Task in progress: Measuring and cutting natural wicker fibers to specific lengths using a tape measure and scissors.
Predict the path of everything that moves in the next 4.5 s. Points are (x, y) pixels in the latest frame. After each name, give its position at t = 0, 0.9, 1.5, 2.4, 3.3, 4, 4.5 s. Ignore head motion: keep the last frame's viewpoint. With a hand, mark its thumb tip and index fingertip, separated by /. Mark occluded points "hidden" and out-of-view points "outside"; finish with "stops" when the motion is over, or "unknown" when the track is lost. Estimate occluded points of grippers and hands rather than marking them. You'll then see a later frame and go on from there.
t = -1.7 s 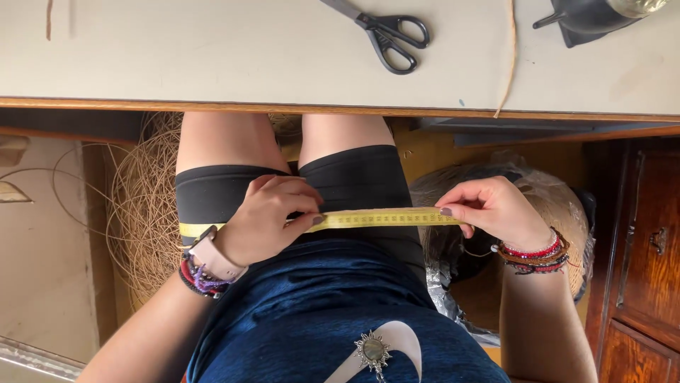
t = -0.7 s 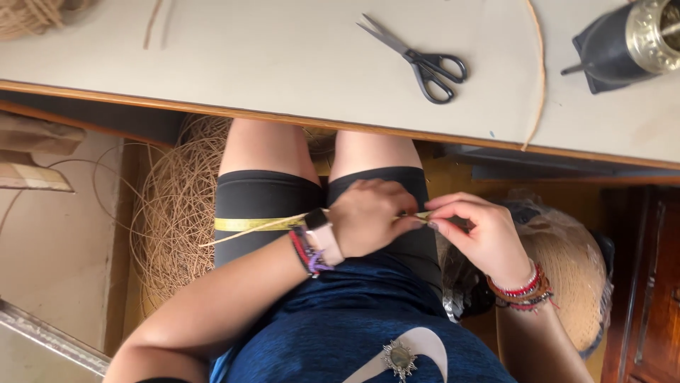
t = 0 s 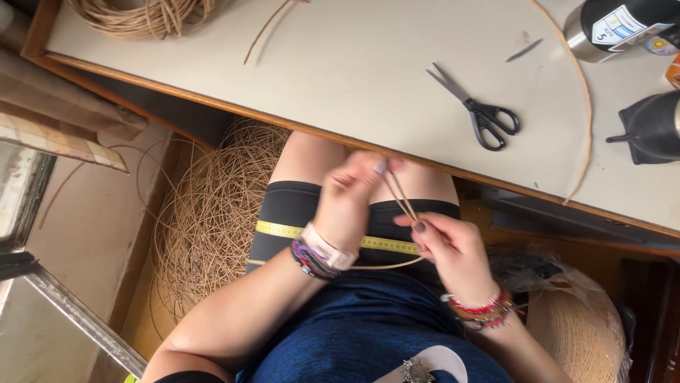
bunch of wicker strands: (401, 197) (394, 214) (368, 203) (377, 215) (408, 187) (404, 211) (376, 189)
left hand: (385, 163)/(398, 169) (334, 206)/(340, 201) (323, 200)/(310, 190) (333, 166)/(359, 166) (411, 186)/(427, 205) (336, 170)/(286, 123) (310, 188)/(321, 185)
right hand: (419, 223)/(403, 224) (523, 254)/(507, 257) (503, 243)/(490, 244) (449, 235)/(440, 240) (405, 201)/(401, 227) (467, 233)/(473, 251) (532, 239)/(537, 257)

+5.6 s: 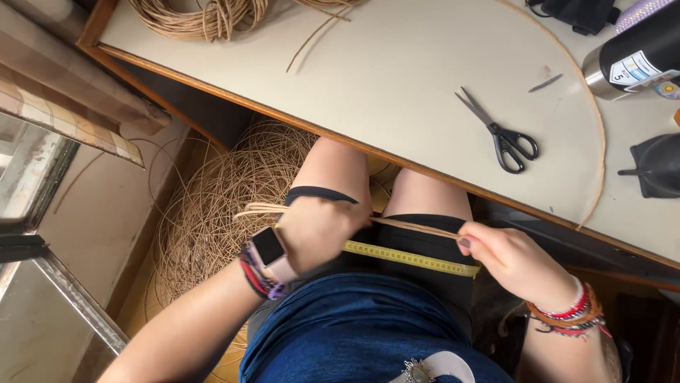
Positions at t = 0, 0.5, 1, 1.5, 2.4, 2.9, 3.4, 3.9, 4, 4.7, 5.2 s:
yellow tape measure: (380, 253) (380, 253) (380, 253) (379, 249) (429, 266) (414, 245) (412, 232) (406, 225) (401, 216) (396, 222) (385, 221)
bunch of wicker strands: (398, 224) (389, 212) (331, 194) hidden hidden hidden hidden hidden hidden hidden hidden
long wicker strands: hidden hidden hidden (330, 182) (356, 182) (399, 195) (413, 185) (370, 181) (365, 180) (356, 195) (284, 170)
left hand: (362, 216)/(356, 225) (374, 218)/(362, 221) (315, 193)/(310, 195) (312, 233)/(303, 225) (416, 252)/(413, 254) (390, 234)/(388, 236) (370, 217)/(376, 214) (400, 222)/(399, 215) (403, 225)/(394, 214) (395, 211)/(395, 222) (308, 179)/(311, 184)
right hand: (469, 240)/(460, 247) (414, 207)/(403, 219) (356, 197)/(351, 199) (371, 198)/(370, 200) (446, 248)/(433, 247) (451, 239)/(439, 239) (458, 222)/(451, 230) (412, 210)/(405, 209) (405, 210)/(399, 208) (390, 213)/(379, 198) (457, 248)/(448, 249)

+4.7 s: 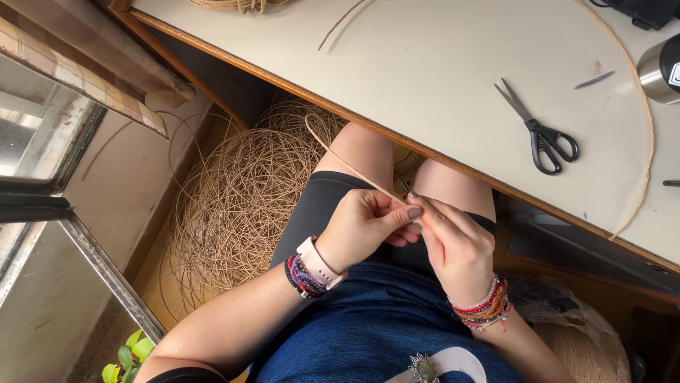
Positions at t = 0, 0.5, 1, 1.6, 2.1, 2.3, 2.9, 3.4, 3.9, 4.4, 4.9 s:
yellow tape measure: (420, 221) (407, 217) (335, 209) (396, 241) (420, 252) (415, 249) (404, 250) (392, 251) (403, 251) stops
black-handled scissors: (537, 130) (537, 130) (537, 130) (537, 130) (537, 130) (537, 130) (537, 130) (537, 130) (537, 130) (534, 131) (516, 201)
long wicker strands: (382, 190) (308, 158) (294, 192) (391, 233) (419, 244) (414, 240) (403, 240) (391, 245) (403, 244) (459, 209) (451, 171)
left hand: (422, 211)/(419, 221) (333, 170)/(335, 175) (416, 240)/(411, 234) (320, 208)/(318, 203) (392, 238)/(383, 240) (355, 223)/(353, 224) (329, 217)/(329, 218) (348, 226)/(342, 221) (399, 239)/(390, 243) (416, 200)/(416, 205) (416, 174)/(418, 186)
right hand: (418, 213)/(408, 197) (479, 252)/(469, 252) (422, 242)/(416, 246) (481, 270)/(472, 272) (472, 266)/(460, 262) (492, 270)/(480, 268) (481, 273)/(471, 272) (450, 265)/(446, 263) (415, 243)/(411, 240) (547, 164)/(559, 133) (513, 231)/(515, 207)

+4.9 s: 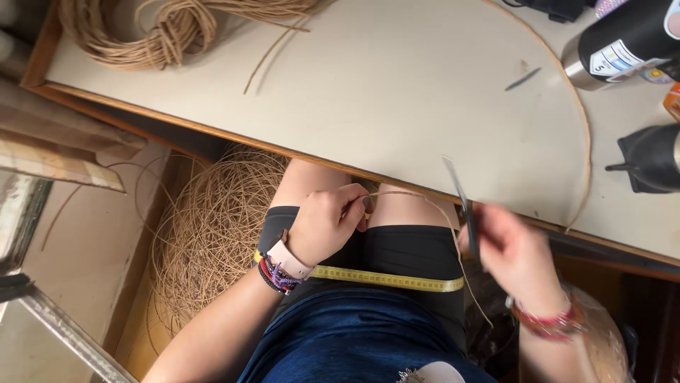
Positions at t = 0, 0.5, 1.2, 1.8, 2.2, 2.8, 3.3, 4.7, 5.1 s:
black-handled scissors: (467, 211) (398, 250) (394, 259) (459, 152) stops
long wicker strands: (398, 193) (404, 232) (390, 245) (408, 216) (412, 198) (406, 229) (408, 240) (442, 276) (399, 236)
left hand: (365, 201)/(369, 212) (383, 241)/(381, 260) (375, 255)/(377, 274) (395, 214)/(398, 234) (411, 207)/(413, 218) (415, 225)/(414, 225) (316, 183)/(267, 140) (438, 290)/(434, 256) (336, 242)/(341, 216)
right hand: (473, 238)/(470, 215) (390, 287)/(389, 264) (388, 292)/(395, 285) (474, 182)/(476, 161) (439, 208)/(412, 216) (404, 244)/(405, 278) (481, 269)/(467, 271) (446, 280)/(452, 284) (518, 276)/(506, 275)

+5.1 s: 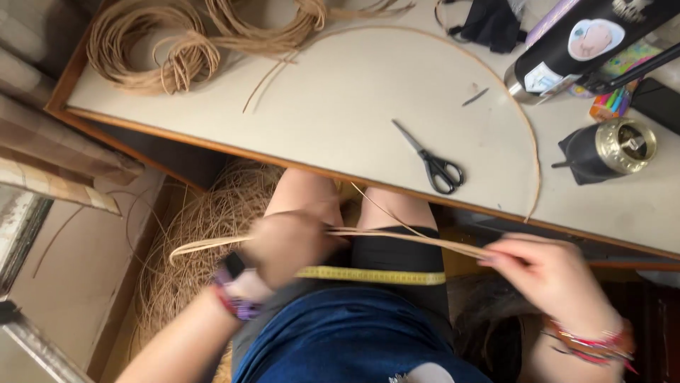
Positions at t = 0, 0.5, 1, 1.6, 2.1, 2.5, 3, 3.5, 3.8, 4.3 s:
long wicker strands: (382, 234) (382, 218) (376, 227) (377, 223) (374, 230) (398, 248) (412, 256) (416, 264) (381, 228) (374, 238)
left hand: (326, 245)/(330, 221) (316, 227)/(292, 227) (307, 229)/(301, 227) (318, 241)/(310, 228) (294, 231)/(293, 232) (360, 227)/(357, 233) (385, 256)/(370, 263) (411, 272)/(397, 258) (315, 239)/(317, 231) (306, 241)/(302, 238)
right hand: (487, 261)/(478, 262) (503, 261)/(495, 260) (514, 264)/(508, 268) (502, 269)/(495, 270) (510, 263)/(500, 264) (450, 264)/(445, 263) (443, 265)/(440, 264) (427, 268)/(429, 267) (489, 265)/(487, 264) (479, 265)/(474, 264)

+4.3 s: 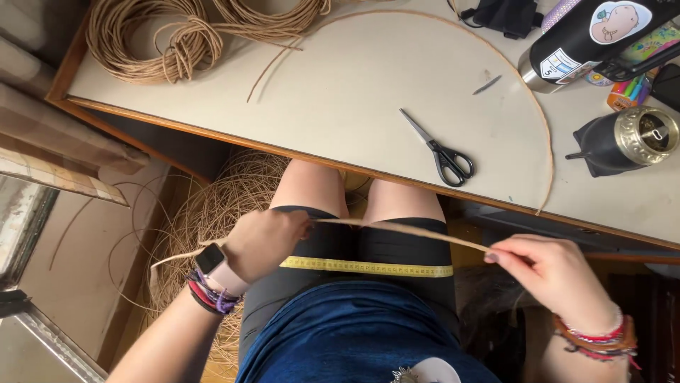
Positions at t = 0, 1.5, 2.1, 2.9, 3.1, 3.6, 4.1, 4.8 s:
black-handled scissors: (438, 149) (438, 149) (423, 172) (406, 250) (426, 235) (436, 151) stops
long wicker strands: (382, 226) (419, 241) (364, 202) (392, 240) (391, 222) (399, 203) (400, 177) (393, 229)
left hand: (312, 228)/(308, 225) (411, 250)/(404, 238) (352, 210)/(348, 226) (384, 244)/(389, 263) (385, 229)/(391, 250) (397, 210)/(408, 227) (397, 183)/(415, 184) (344, 197)/(295, 151)
right hand: (491, 253)/(485, 253) (426, 236)/(423, 241) (441, 198)/(438, 165) (402, 282)/(396, 270) (426, 261)/(412, 254) (433, 194)/(422, 177) (399, 211)/(387, 215) (448, 243)/(451, 257)

